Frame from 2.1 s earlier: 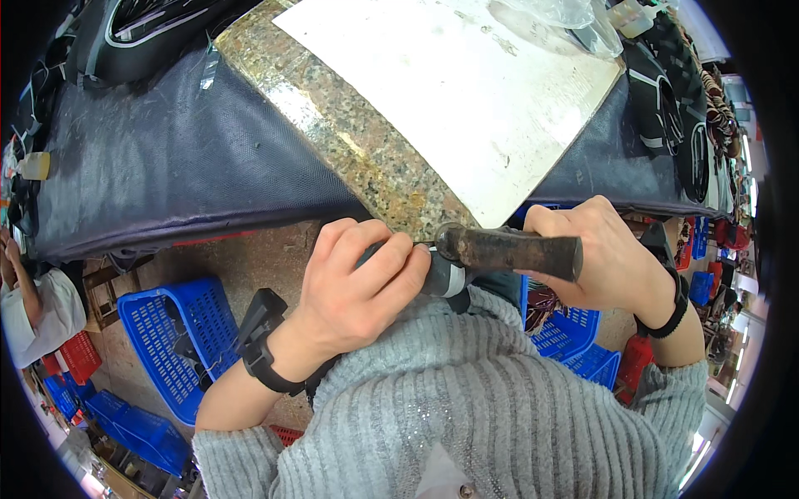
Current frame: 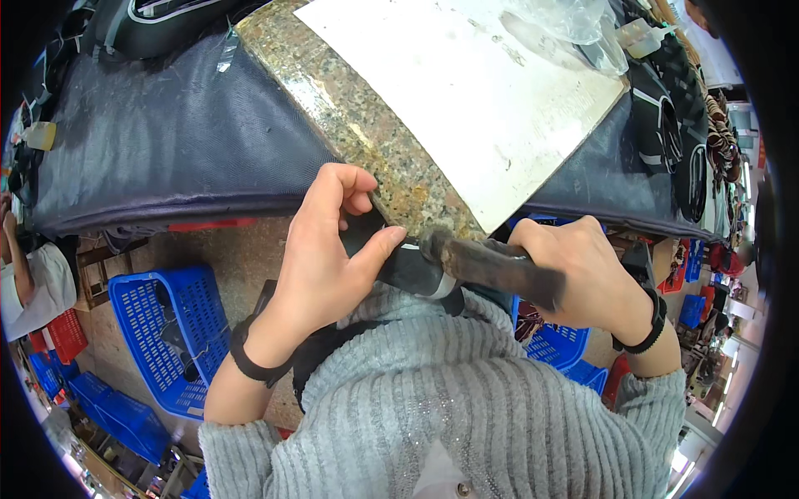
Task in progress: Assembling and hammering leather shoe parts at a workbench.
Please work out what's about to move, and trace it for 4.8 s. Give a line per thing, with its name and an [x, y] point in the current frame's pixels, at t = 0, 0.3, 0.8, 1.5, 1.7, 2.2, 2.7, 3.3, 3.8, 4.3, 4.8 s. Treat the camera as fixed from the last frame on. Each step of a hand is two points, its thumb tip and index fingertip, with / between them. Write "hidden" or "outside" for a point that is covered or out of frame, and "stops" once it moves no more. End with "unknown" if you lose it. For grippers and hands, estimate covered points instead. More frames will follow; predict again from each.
hammer with wooden handle: [499, 264] [521, 270] [521, 275] [539, 83] [547, 87] [567, 25] stops
black leather shoe upper with white tape: [409, 264] [410, 259] [421, 263] [383, 373] [464, 317] [728, 202] [564, 108] [598, 177] [612, 172] [568, 95] [632, 133]
left hand: [395, 233]/[373, 186] [393, 228]/[370, 184] [394, 231]/[371, 189] [283, 399]/[290, 330] [500, 305]/[492, 295] [699, 239]/[723, 219] [571, 41]/outside [590, 40]/[580, 71] [613, 35]/[603, 54] [603, 35]/[613, 24] [619, 59]/[616, 84]
right hand: [503, 281]/[530, 256] [494, 281]/[529, 258] [517, 295]/[543, 268] [515, 101]/[536, 91] [510, 80]/[518, 42] [743, 244]/[731, 170] [589, 63]/[560, 65] [644, 139]/[592, 90] [654, 123]/[610, 79] [677, 77]/[586, 52] [671, 117]/[655, 104]

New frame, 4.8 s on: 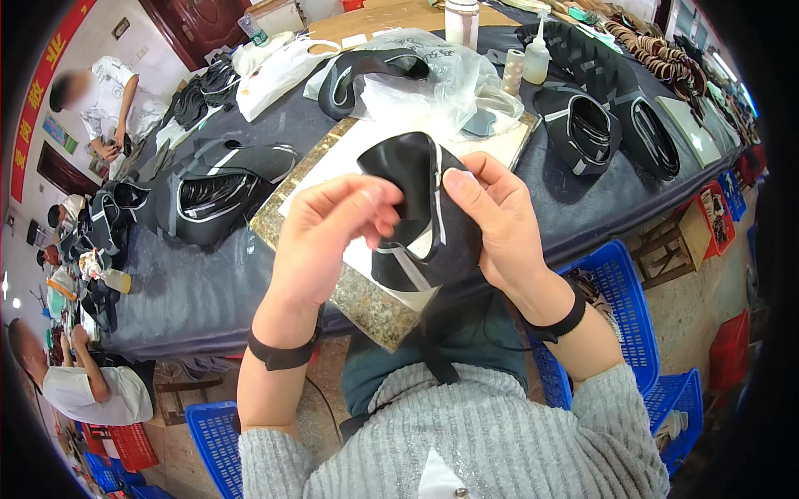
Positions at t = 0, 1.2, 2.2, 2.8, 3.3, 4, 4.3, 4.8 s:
black leather shoe upper with white tape: [427, 212] [415, 214] [431, 249] [437, 265] [435, 269] [407, 257] [399, 232] [409, 235]
left hand: [374, 189]/[393, 197] [412, 217]/[418, 220] [371, 225]/[381, 187] [390, 213]/[396, 205] [392, 215]/[396, 215] [383, 235]/[398, 206] [349, 235]/[361, 231] [374, 232]/[383, 235]
right hand: [452, 173]/[446, 172] [422, 198]/[436, 197] [425, 191]/[398, 183] [421, 214]/[421, 212] [417, 214]/[417, 210] [414, 210]/[384, 207] [425, 208]/[420, 175] [414, 214]/[415, 180]

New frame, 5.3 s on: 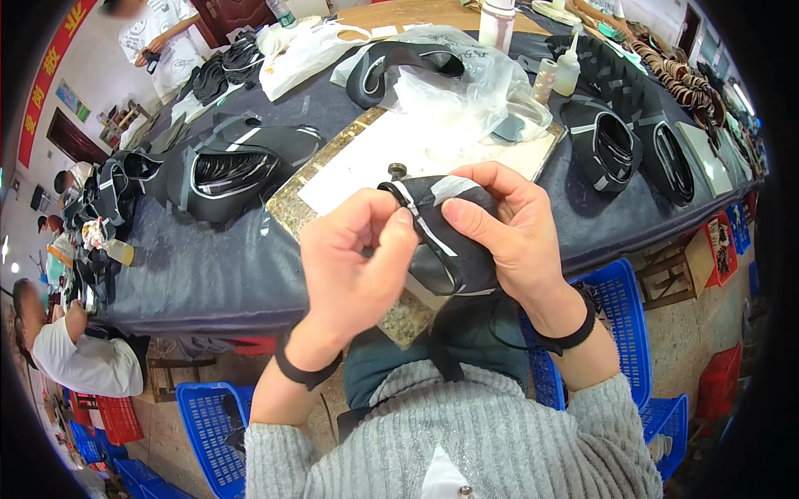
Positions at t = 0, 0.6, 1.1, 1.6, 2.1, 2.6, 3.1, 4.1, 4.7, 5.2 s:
black leather shoe upper with white tape: [443, 232] [440, 239] [441, 227] [452, 252] [436, 253] [468, 246] [564, 219] [607, 221] [632, 188] [614, 152]
left hand: [402, 216]/[409, 234] [399, 195]/[409, 223] [434, 214]/[421, 244] [442, 190]/[452, 165] [421, 207]/[424, 209] [468, 184]/[475, 195] [560, 157]/[556, 177] [603, 160]/[594, 168] [588, 228]/[589, 209] [596, 97]/[593, 67]

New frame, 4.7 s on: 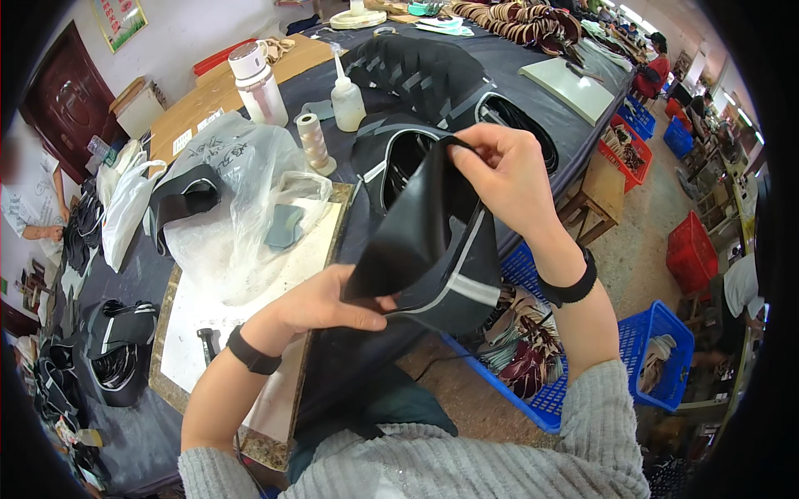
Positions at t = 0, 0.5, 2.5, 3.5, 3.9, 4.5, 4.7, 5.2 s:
black leather shoe upper with white tape: [434, 243] [410, 194] [418, 176] [370, 179] stops
black leather shoe upper with white tape: [127, 324] [127, 324] [127, 324] [127, 324] [127, 324] [127, 324] [128, 317] [141, 340]
left hand: [385, 325]/[394, 287] [368, 134]/[353, 97] [406, 164]/[367, 127] [127, 387]/[91, 348] [126, 429]/[127, 426] [134, 323]/[140, 318] [119, 350]/[120, 342] [147, 340]/[133, 324]
right hand: [457, 152]/[456, 148] [478, 260]/[480, 249] [418, 259]/[406, 197] [356, 241]/[347, 190] [312, 324]/[300, 288] [126, 271]/[122, 248] [151, 314]/[163, 281] [140, 280]/[153, 284]

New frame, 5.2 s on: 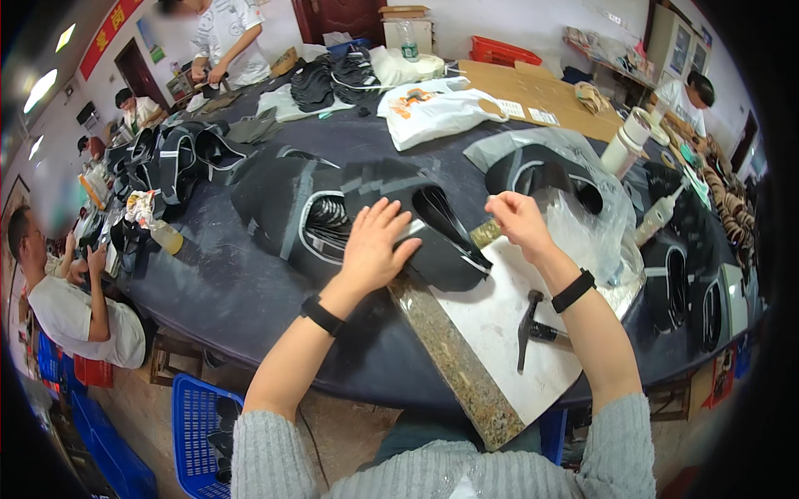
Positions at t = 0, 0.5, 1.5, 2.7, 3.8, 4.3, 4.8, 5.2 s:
black leather shoe upper with white tape: [437, 243] [461, 219] [511, 209] [467, 257] stops
black leather shoe upper with white tape: [372, 200] [392, 229] [398, 252] stops
black leather shoe upper with white tape: hidden hidden [251, 143] [516, 295] [554, 335] [566, 367] [566, 374] outside
left hand: [415, 242]/[406, 214] [397, 233]/[391, 210] [205, 153]/[214, 153] [473, 281]/[503, 253] [527, 369]/[521, 349] [515, 380]/[525, 375] [520, 386]/[513, 393] outside
right hand: [486, 198]/[483, 210] [496, 207]/[492, 207] [555, 180]/[548, 178] [548, 319]/[533, 276] [515, 383]/[520, 357] [556, 378]/[550, 359] [546, 384]/[539, 369] outside

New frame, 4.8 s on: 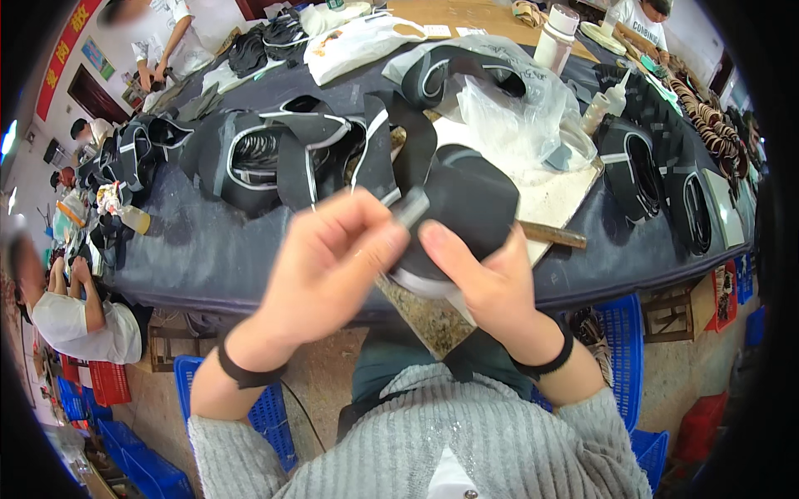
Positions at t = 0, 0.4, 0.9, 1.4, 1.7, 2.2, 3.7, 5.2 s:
hammer with wooden handle: [534, 232] [534, 232] [534, 232] [534, 232] [534, 232] [534, 232] [473, 215] [500, 334]
black leather shoe upper with white tape: [459, 218] [290, 390] [445, 360] [445, 344] [444, 345] [446, 345] [455, 339] [442, 346]
left hand: [400, 235]/[395, 245] [252, 359]/[247, 363] [431, 356]/[431, 333] [422, 349]/[432, 329] [418, 355]/[433, 331] [416, 356]/[432, 333] stops
right hand: [429, 228]/[421, 213] [256, 453]/[229, 375] [471, 342]/[471, 330] [471, 329]/[453, 323] [476, 335]/[450, 330] [475, 330]/[455, 328] [494, 220]/[483, 195] [501, 354]/[508, 328]

